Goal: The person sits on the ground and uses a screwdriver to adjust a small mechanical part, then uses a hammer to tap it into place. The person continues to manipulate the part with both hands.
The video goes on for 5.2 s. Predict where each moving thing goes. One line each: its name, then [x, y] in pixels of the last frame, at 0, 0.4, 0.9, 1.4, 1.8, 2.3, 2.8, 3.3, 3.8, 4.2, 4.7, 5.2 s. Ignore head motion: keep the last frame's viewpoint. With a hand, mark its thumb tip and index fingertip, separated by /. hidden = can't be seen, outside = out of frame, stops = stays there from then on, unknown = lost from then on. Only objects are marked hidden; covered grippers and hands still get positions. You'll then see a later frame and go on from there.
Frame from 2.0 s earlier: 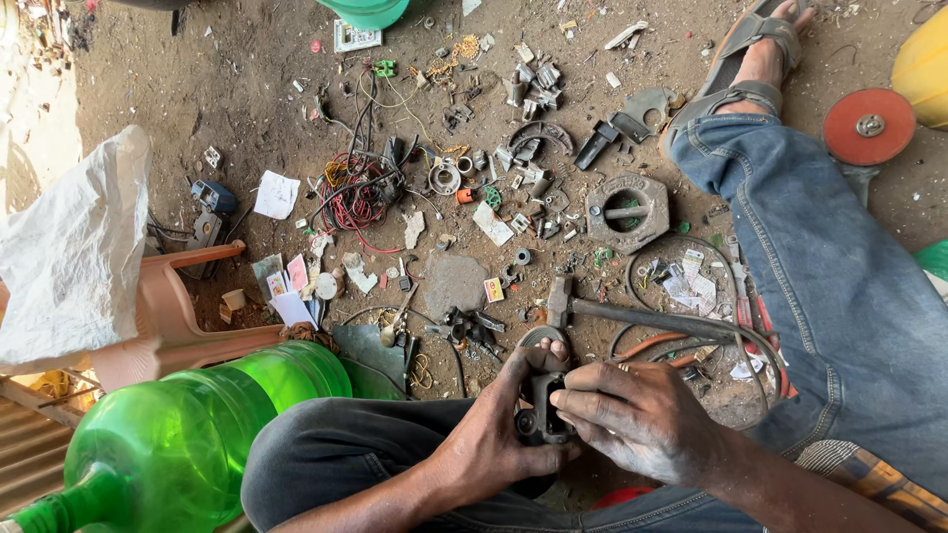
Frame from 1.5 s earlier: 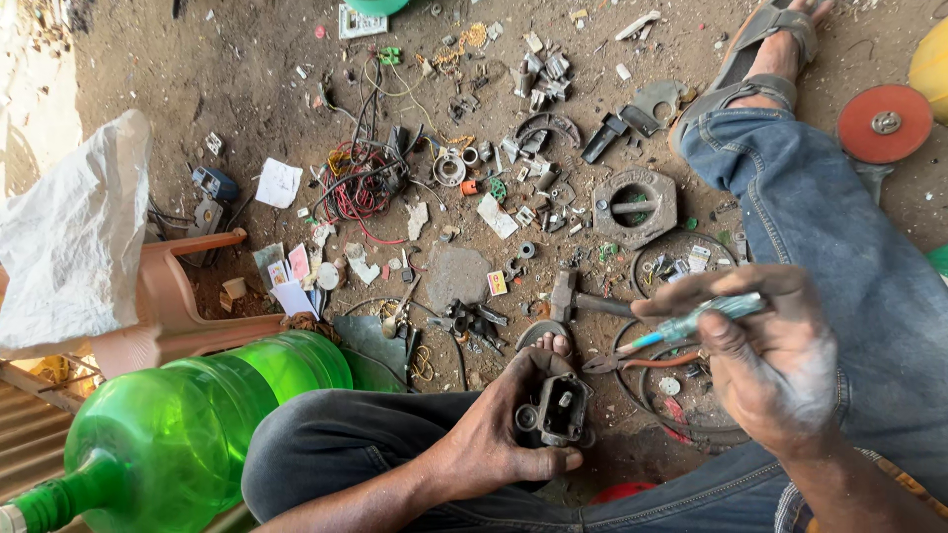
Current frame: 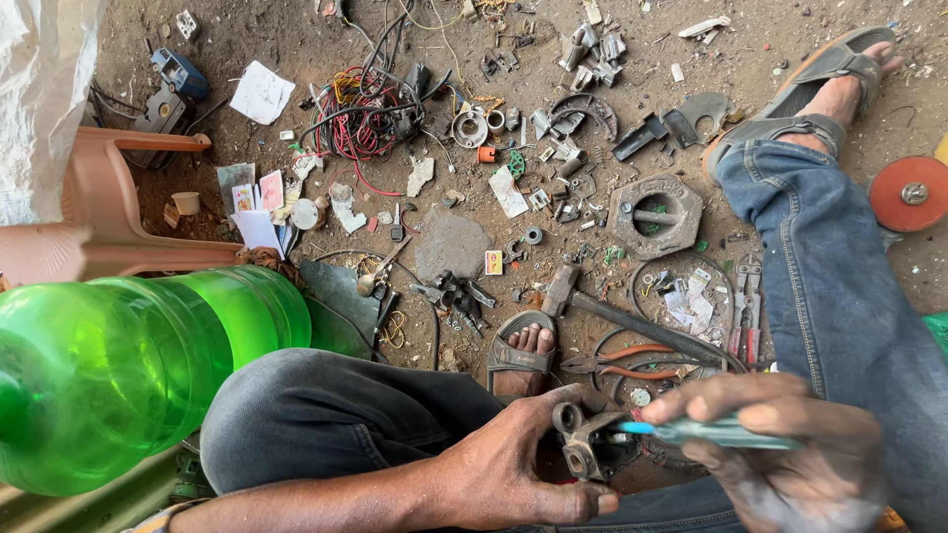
dark metal mechanical housing: [590, 441] [588, 445] [578, 437] [578, 437] [575, 435] [571, 433] [567, 428] [567, 422] [562, 418] [566, 413] [546, 379] [522, 346]
blue-green screwdriver: [699, 432] [693, 428] [679, 421] [669, 432] [671, 426] [665, 423] [653, 416] [652, 411] [664, 396] [765, 355] [621, 374] [677, 297]
small brass pin: hidden hidden hidden hidden hidden hidden hidden hidden hidden hidden [583, 362] [612, 304]
left hand: [605, 507]/[614, 433] [603, 510]/[609, 435] [595, 503]/[607, 432] [595, 501]/[611, 429] [593, 497]/[605, 424] [589, 494]/[599, 419] [586, 489]/[593, 417] [586, 483]/[589, 408] [584, 475]/[588, 400] [587, 467]/[580, 383] [573, 427]/[551, 334] [554, 378]/[523, 327]
right hand: [716, 436]/[733, 396] [694, 442]/[744, 397] [680, 446]/[695, 392] [693, 461]/[695, 414] [699, 453]/[702, 394] [688, 469]/[697, 408] [652, 452]/[653, 385] [664, 451]/[668, 392] [671, 428]/[678, 365] [722, 375]/[734, 320] [581, 376]/[580, 356] [637, 301]/[630, 294]

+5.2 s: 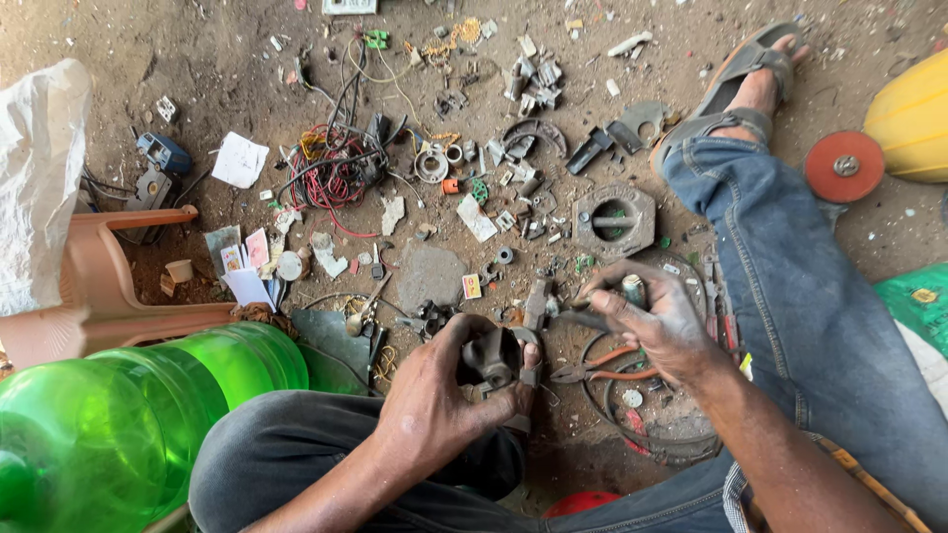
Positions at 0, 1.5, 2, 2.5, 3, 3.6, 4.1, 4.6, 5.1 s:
dark metal mechanical housing: [490, 357] [509, 427] [510, 428] [519, 427] [458, 354] [495, 365] [569, 429] [576, 442] [594, 424]
blue-green screwdriver: [634, 292] [592, 354] [590, 288] [614, 352] [541, 307] [549, 276] [636, 417] [646, 429] [651, 423]
small brass pin: [576, 306] [536, 373] [542, 370] [543, 368] hidden hidden hidden hidden hidden
left hand: [523, 383]/[491, 338] [524, 380]/[528, 383] [525, 385]/[521, 381] [532, 384]/[533, 369] [418, 322]/[474, 312] [532, 413]/[516, 323] [586, 482]/[556, 384] [586, 492]/[571, 387] [590, 506]/[582, 380]
right hand: [598, 301]/[592, 295] [549, 391]/[533, 355] [572, 300]/[574, 258] [568, 372]/[559, 353] [529, 317]/[535, 305] [530, 298]/[524, 281] [596, 443]/[572, 378] [599, 480]/[577, 398] [604, 461]/[591, 385]

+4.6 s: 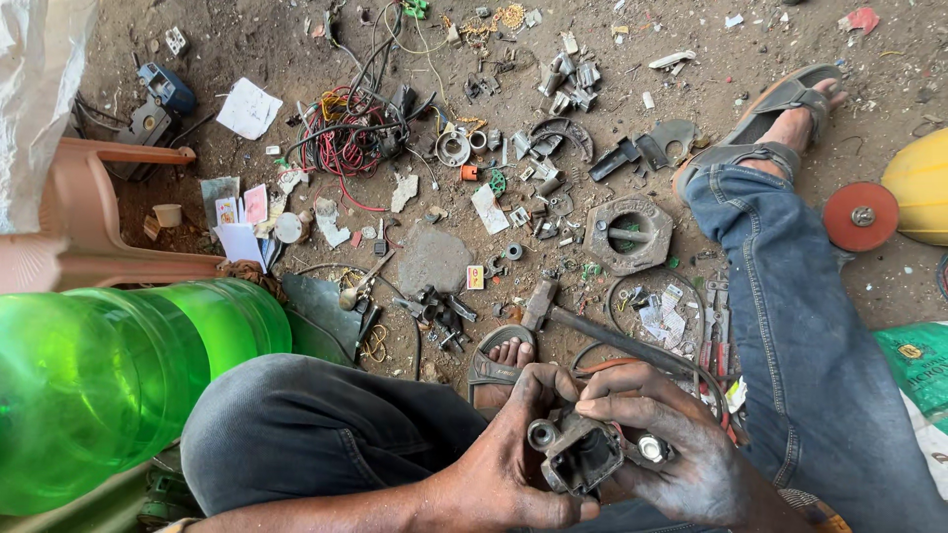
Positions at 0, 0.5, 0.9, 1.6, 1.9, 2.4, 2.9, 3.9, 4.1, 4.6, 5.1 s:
dark metal mechanical housing: [578, 453] [598, 438] [623, 379] [612, 379] [618, 374] [628, 370] [619, 384] [620, 368] [629, 351] [670, 309] [641, 344]
blue-green screwdriver: [650, 449] [655, 437] [692, 380] [681, 390] [690, 388] [691, 383] [676, 405] [680, 384] [669, 376] [674, 364] [686, 369]
left hand: [585, 505]/[576, 396] [590, 521]/[589, 391] [586, 441]/[582, 397] [578, 419]/[569, 389] [577, 413]/[586, 388] [564, 393]/[592, 385] [554, 372]/[558, 360] [542, 352]/[566, 365] [539, 347]/[556, 370] [513, 314]/[520, 293] [570, 374]/[568, 337]
right hand: [594, 494]/[584, 409] [602, 476]/[601, 397] [635, 407]/[644, 352] [621, 408]/[640, 363] [637, 399]/[650, 356] [649, 394]/[656, 350] [624, 414]/[647, 373] [636, 388]/[660, 346] [645, 368]/[657, 314] [694, 330]/[674, 291] [659, 371]/[676, 308]

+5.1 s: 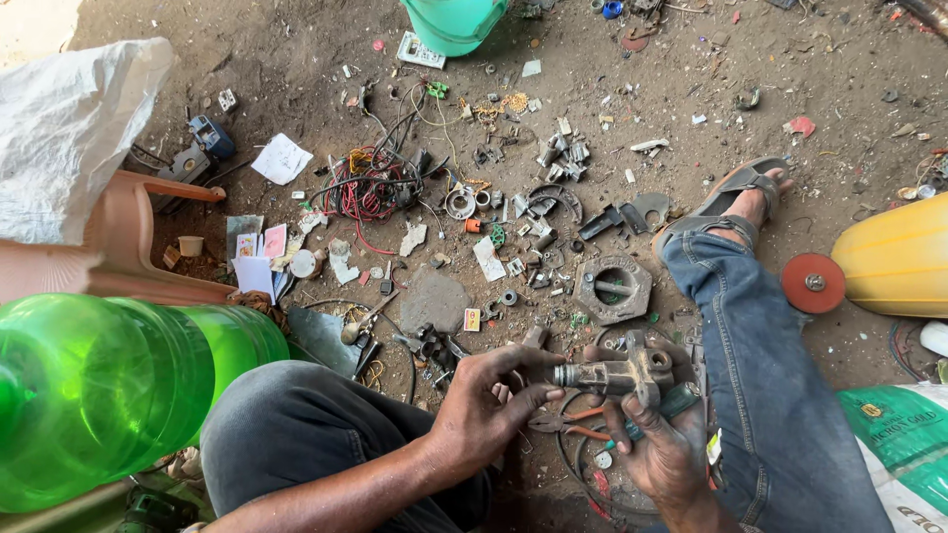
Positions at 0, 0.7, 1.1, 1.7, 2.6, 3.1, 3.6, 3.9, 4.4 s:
dark metal mechanical housing: [619, 373] [555, 358] [522, 324] [540, 285] [528, 288] [538, 285] stops
blue-green screwdriver: [659, 413] [617, 401] [598, 384] [544, 417] stops
dark-handled hammer: [538, 343] [538, 343] [538, 343] [574, 372] [550, 345] [544, 323] [570, 296] [574, 282] [577, 292]
left hand: [558, 395]/[558, 364] [555, 384]/[540, 332] [534, 332]/[535, 318] [553, 297]/[551, 280] [539, 287]/[534, 283] [541, 294]/[543, 278] [536, 294]/[542, 275] [533, 295]/[537, 275] [530, 299]/[539, 271]
right hand: [634, 399]/[649, 346] [568, 403]/[579, 375] [579, 351]/[575, 355] [584, 376]/[599, 353] [571, 373]/[578, 352] [571, 369]/[580, 376] [586, 343]/[593, 355] [590, 336]/[605, 342] [588, 338]/[601, 346]

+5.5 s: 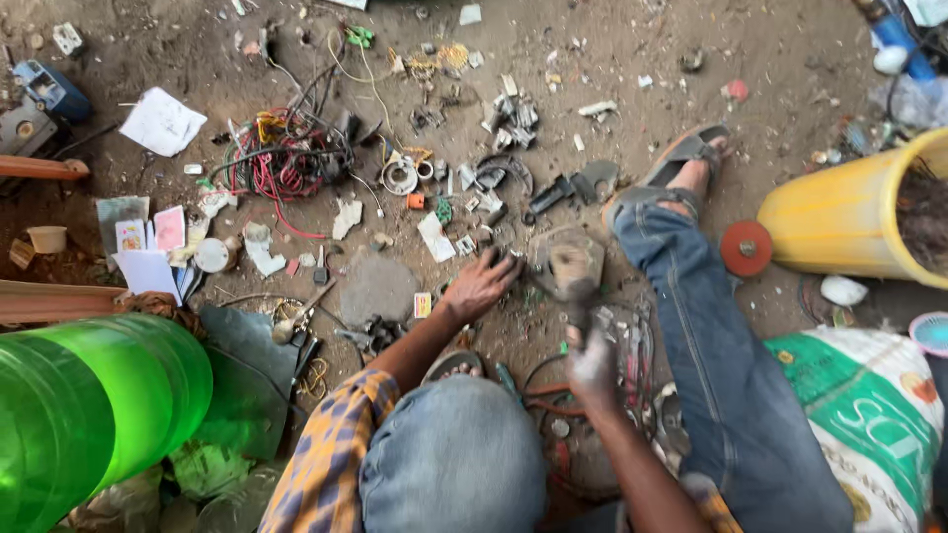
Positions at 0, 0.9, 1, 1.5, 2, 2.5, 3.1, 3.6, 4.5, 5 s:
dark metal mechanical housing: [511, 268] [488, 300] [498, 312] [533, 358] [535, 364] [529, 366] [513, 356] [518, 360] [522, 365] [528, 359]
dark-handled hammer: [578, 299] [542, 354] [545, 364] [563, 375] stops
left hand: [497, 291]/[521, 266] [506, 315]/[495, 288] [514, 328]/[504, 301] [549, 383]/[548, 352] [538, 388]/[551, 358] [541, 387]/[531, 332] [528, 378]/[521, 351] [531, 389]/[528, 355] [532, 389]/[529, 365] [535, 397]/[526, 337]
right hand: [567, 332]/[577, 342] [551, 376]/[569, 365] [550, 382]/[568, 360] [573, 379]/[579, 353] [567, 384]/[572, 376] [566, 376]/[567, 366] [571, 367]/[569, 361] [577, 358]/[575, 338] [557, 368]/[558, 349] [557, 359]/[551, 345]

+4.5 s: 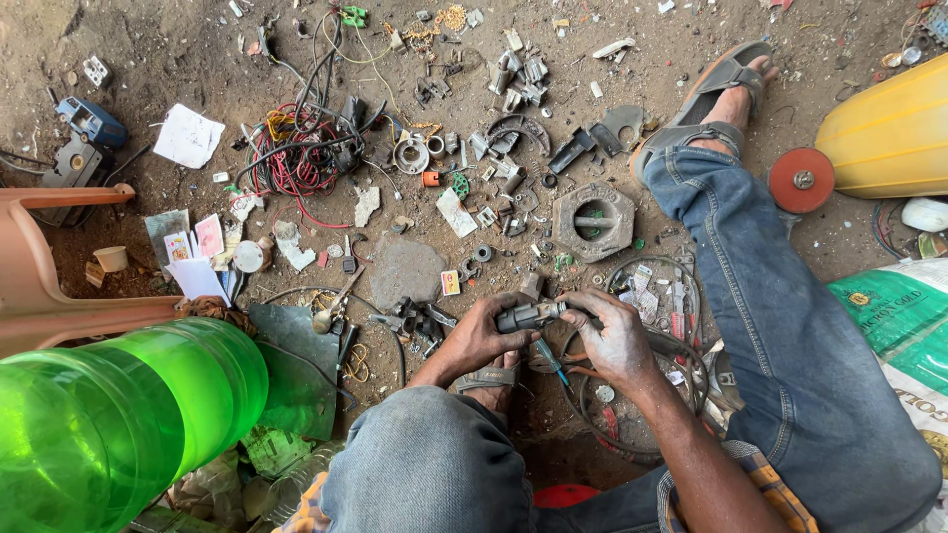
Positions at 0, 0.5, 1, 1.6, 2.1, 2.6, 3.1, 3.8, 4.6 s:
dark metal mechanical housing: [526, 315] [532, 309] [545, 329] [547, 328] [539, 300] [531, 315] [573, 288] [537, 305] [577, 317]
left hand: [537, 339]/[535, 315] [537, 346]/[527, 286] [551, 366]/[554, 292] [546, 371]/[547, 295] [524, 338]/[539, 279] [498, 303]/[515, 295] [479, 265]/[471, 240] [541, 328]/[545, 290] [557, 351]/[578, 292]
right hand: [561, 315]/[562, 295] [565, 307]/[559, 293] [575, 317]/[558, 299] [575, 317]/[562, 297] [576, 308]/[570, 288] [551, 326]/[557, 307] [599, 300]/[605, 280] [581, 311]/[576, 290] [606, 321]/[592, 298]

